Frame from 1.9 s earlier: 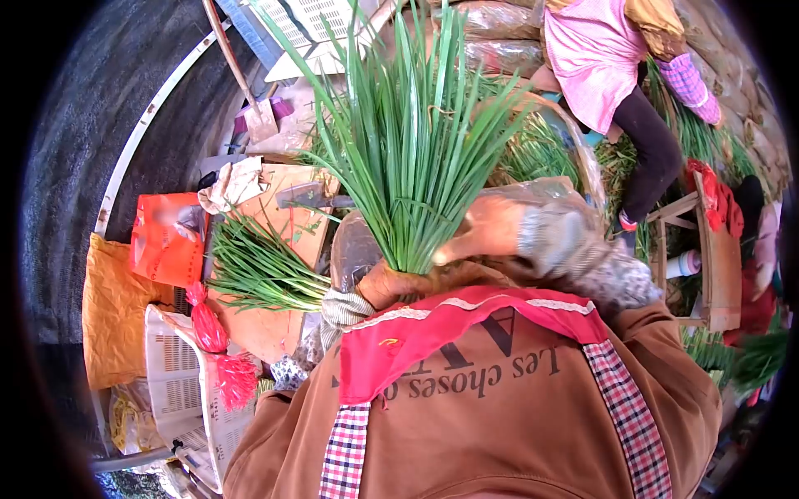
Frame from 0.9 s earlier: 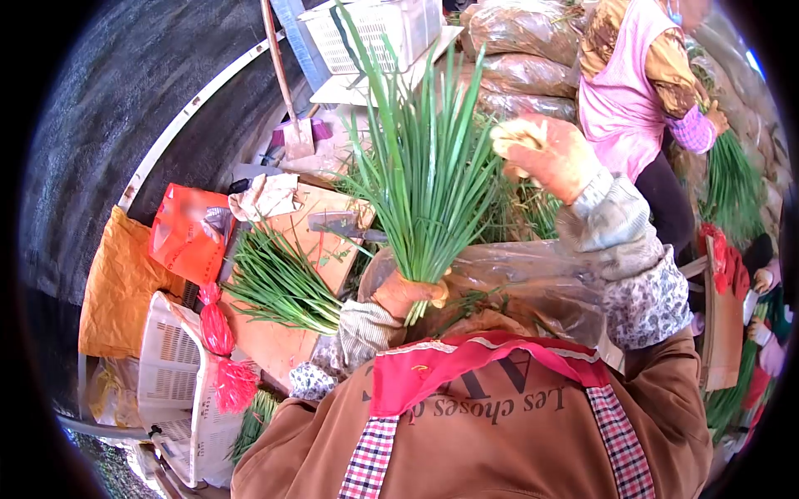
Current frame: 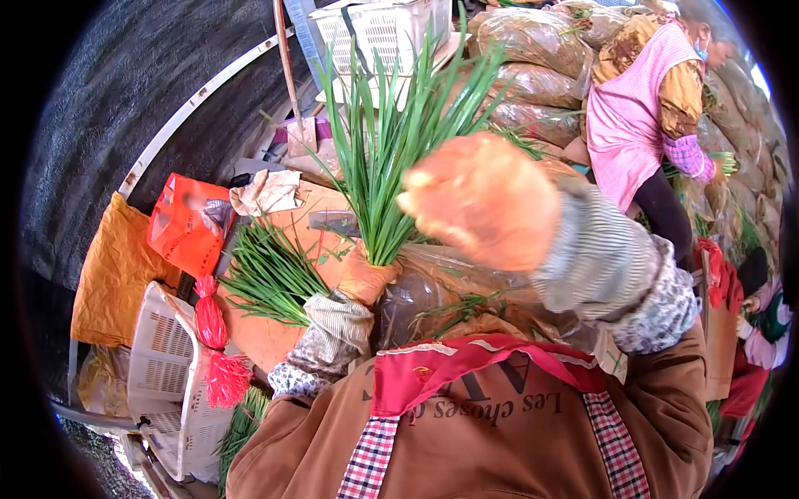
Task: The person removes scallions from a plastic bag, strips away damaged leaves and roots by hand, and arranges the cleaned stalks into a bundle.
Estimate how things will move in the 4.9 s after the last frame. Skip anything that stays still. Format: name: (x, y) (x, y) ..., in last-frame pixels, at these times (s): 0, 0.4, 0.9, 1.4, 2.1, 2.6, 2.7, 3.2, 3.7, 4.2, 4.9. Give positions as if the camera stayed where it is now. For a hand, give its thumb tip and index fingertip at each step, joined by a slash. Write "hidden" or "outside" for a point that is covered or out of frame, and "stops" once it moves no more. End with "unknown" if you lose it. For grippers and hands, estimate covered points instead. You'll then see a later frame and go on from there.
bunch of green scallions: (387, 162) (388, 188) (392, 192) (388, 182) (399, 181) (403, 178) (403, 179) (392, 183) (400, 183) (396, 181) (393, 186)
left hand: (400, 268)/(396, 249) (386, 280)/(384, 262) (385, 283)/(386, 262) (373, 273)/(373, 254) (372, 259)/(367, 241) (377, 255)/(376, 239) (378, 257)/(376, 241) (372, 256)/(363, 242) (379, 259)/(376, 242) (377, 255)/(371, 242) (362, 248)/(351, 241)
right hand: (435, 216)/(430, 195) (433, 205)/(431, 193) (447, 160)/(461, 131) (482, 138)/(489, 142) (460, 171)/(459, 174) (462, 151)/(457, 159) (465, 150)/(460, 157) (440, 197)/(433, 179) (444, 176)/(440, 154) (442, 174)/(435, 180) (401, 172)/(405, 160)

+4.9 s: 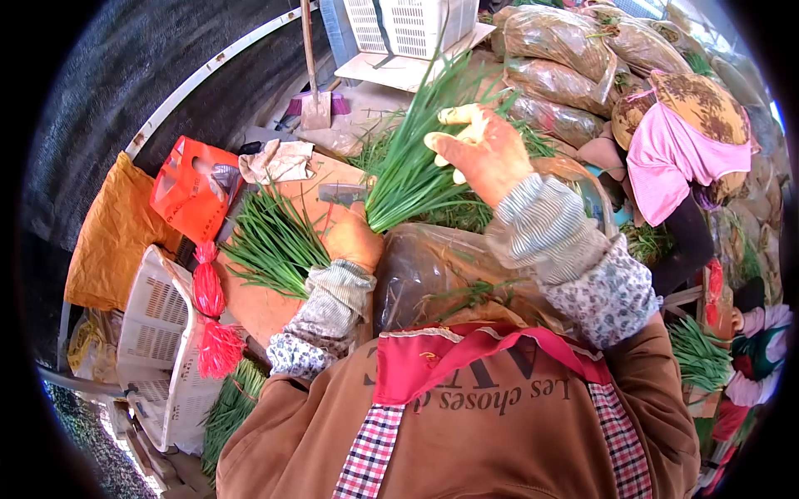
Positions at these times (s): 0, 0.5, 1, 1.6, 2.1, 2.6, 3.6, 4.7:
bunch of green scallions: (415, 162) (353, 161) (255, 260) (287, 252) (285, 250) (287, 258) (281, 251) (281, 251)
left hand: (378, 222)/(367, 214) (319, 231)/(308, 221) (294, 285)/(292, 292) (337, 278)/(323, 286) (336, 267)/(296, 290) (302, 281)/(291, 291) (311, 259)/(269, 259) (309, 257)/(275, 257)
right hand: (436, 144)/(439, 134) (494, 204)/(502, 200) (473, 234)/(477, 227) (461, 234)/(466, 227) (315, 265)/(329, 240) (312, 274)/(309, 238) (267, 233)/(280, 229) (267, 255)/(253, 247)

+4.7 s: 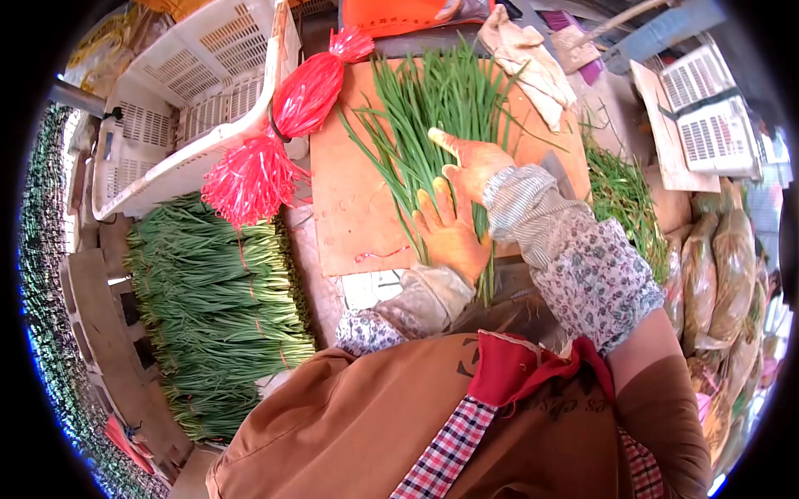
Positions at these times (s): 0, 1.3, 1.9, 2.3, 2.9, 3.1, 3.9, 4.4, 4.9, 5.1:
bunch of scallions with dirty ends: hidden hidden (581, 370) (581, 370) (588, 361) (588, 353) (593, 372) (593, 403) (583, 406) (589, 404)
left hand: (490, 230)/(456, 183) (499, 240)/(463, 186) (545, 247)/(554, 192) (628, 372)/(638, 373) (598, 355)/(605, 348) (598, 353)/(605, 347) (598, 354)/(604, 346) (599, 395)/(612, 376) (583, 386)/(578, 381) (599, 374)/(597, 370)
right hand: (455, 173)/(441, 134) (621, 386)/(626, 382) (563, 425)/(564, 419) (598, 362)/(604, 360) (591, 343)/(598, 338) (595, 339)/(592, 331) (612, 366)/(605, 359) (615, 404)/(618, 388) (611, 400)/(611, 389) (608, 402)/(606, 387)

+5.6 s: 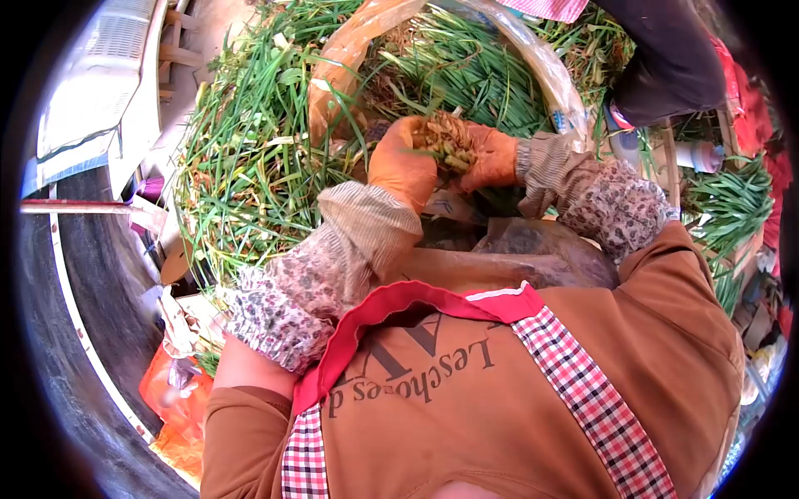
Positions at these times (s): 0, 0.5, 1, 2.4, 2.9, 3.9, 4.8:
bunch of scallions with dirty ends: (449, 152) (239, 320) (305, 455) (182, 459) (146, 413) outside outside
left hand: (430, 143)/(424, 122) (163, 472)/(91, 277) outside/(318, 438) (146, 486)/(129, 442) (263, 464)/(233, 423) unknown
right hand: (454, 187)/(425, 152) (320, 393)/(272, 270) outside/(160, 483) (206, 487)/(203, 462) (196, 449)/(186, 430) (295, 173)/(296, 157) (200, 389)/(192, 370)

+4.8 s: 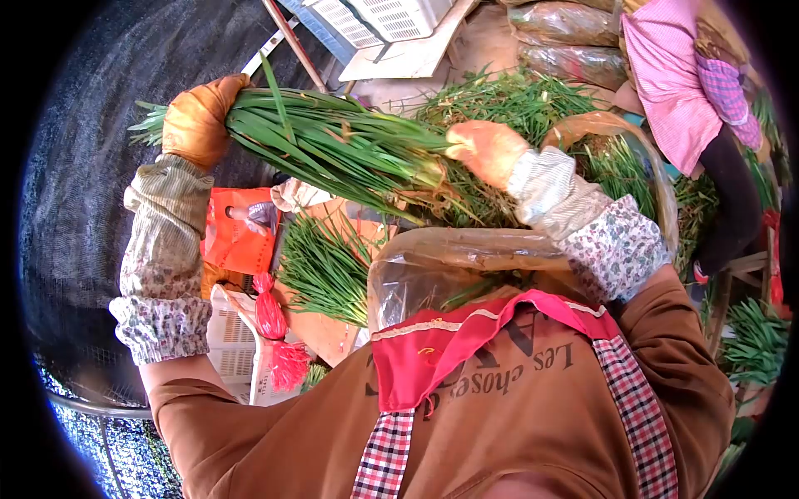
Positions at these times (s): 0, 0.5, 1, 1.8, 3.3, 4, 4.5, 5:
bunch of scallions with dirty ends: (331, 143) (309, 148) (324, 151) (313, 168) (344, 174) (394, 298) stops
left hand: (234, 103)/(245, 81) (227, 108)/(237, 85) (231, 115)/(235, 91) (227, 138)/(221, 102) (256, 147)/(252, 108) (351, 349)/(326, 324) (347, 349)/(339, 324) (348, 348)/(340, 324)
right hand: (458, 148)/(460, 140) (385, 158)/(384, 146) (453, 107)/(433, 103) (383, 120)/(385, 124) (477, 115)/(460, 105) (430, 230)/(454, 209) (434, 199)/(432, 206) (413, 251)/(412, 209)

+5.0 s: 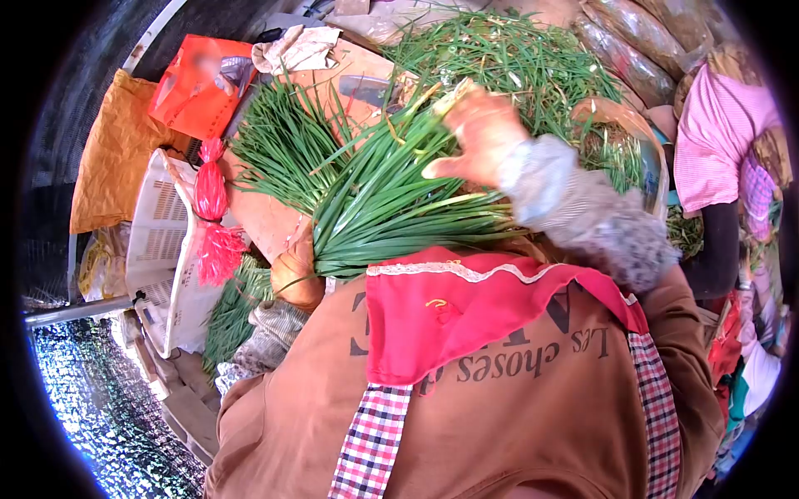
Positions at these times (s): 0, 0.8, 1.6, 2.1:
right hand: (442, 152)/(457, 103) (414, 153)/(427, 133) (475, 108)/(456, 92) (481, 102)/(471, 113)

